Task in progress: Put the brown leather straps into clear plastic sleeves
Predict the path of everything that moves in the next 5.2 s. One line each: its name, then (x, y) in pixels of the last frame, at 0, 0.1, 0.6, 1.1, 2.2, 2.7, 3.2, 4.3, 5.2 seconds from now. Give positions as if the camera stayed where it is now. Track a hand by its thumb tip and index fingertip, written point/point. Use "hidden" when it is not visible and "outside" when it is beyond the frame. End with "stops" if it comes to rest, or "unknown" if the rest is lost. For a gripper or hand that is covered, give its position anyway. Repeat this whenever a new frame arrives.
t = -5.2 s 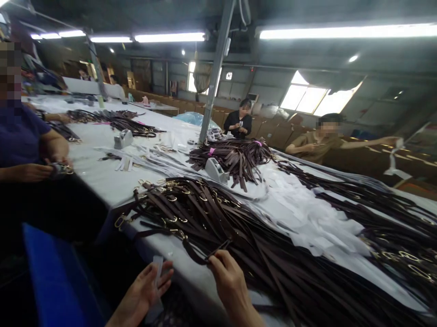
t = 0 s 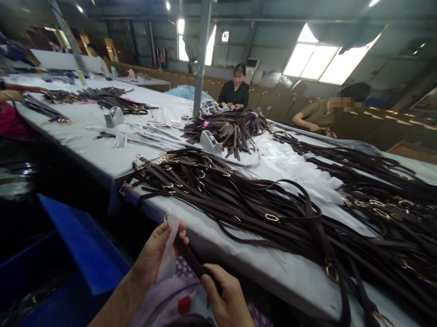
clear plastic sleeve: (169, 249) (171, 251) (181, 255) (179, 268) hidden hidden (168, 270) (177, 294) (193, 302)
brown leather strap with gold clasp: (193, 262) (190, 265) (229, 256) (220, 273) hidden hidden (194, 291) (198, 293) (216, 314)
left hand: (173, 224)/(178, 222) (179, 230)/(183, 231) (184, 250)/(184, 253) (180, 269)/(177, 268) (150, 220)/(158, 214) unknown
right hand: (205, 274)/(197, 268) (199, 278)/(194, 268) (222, 258)/(217, 244) (227, 277)/(212, 262) unknown

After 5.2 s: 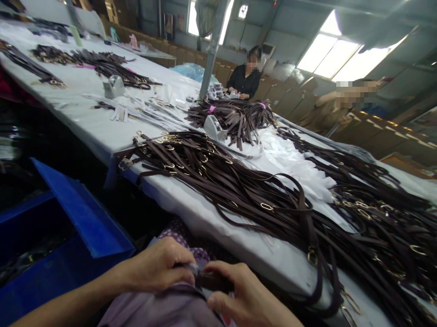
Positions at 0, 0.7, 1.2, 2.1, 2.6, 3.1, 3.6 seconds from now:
clear plastic sleeve: (193, 270) (183, 275) (182, 293) (193, 294) (204, 301) (206, 270) (215, 291)
brown leather strap with gold clasp: (213, 281) (212, 280) (215, 295) (218, 308) (224, 315) (233, 280) (229, 296)
left hand: (190, 275)/(187, 282) (174, 288)/(169, 282) (170, 326)/(173, 306) (190, 322)/(193, 303) (209, 326)/(202, 315) (204, 279)/(211, 274) (213, 300)/(219, 296)
right hand: (206, 297)/(206, 290) (219, 287)/(218, 293) (226, 299)/(235, 320) (224, 311)/outside (219, 324)/(214, 315) (250, 284)/(248, 297) (226, 292)/(223, 310)

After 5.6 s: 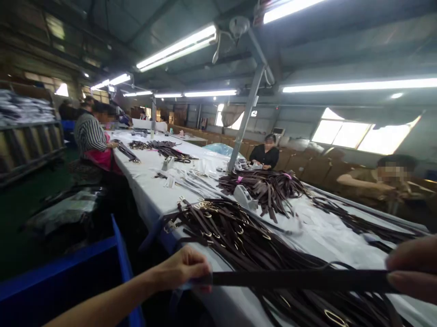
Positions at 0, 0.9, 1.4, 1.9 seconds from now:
clear plastic sleeve: (199, 282) (203, 269) (255, 275) (286, 249)
brown leather strap with gold clasp: (297, 280) (268, 276) (271, 264) (347, 233)
left hand: (213, 262)/(208, 283) (212, 251)/(201, 271) (273, 252)/(266, 275) (322, 221)/(304, 242)

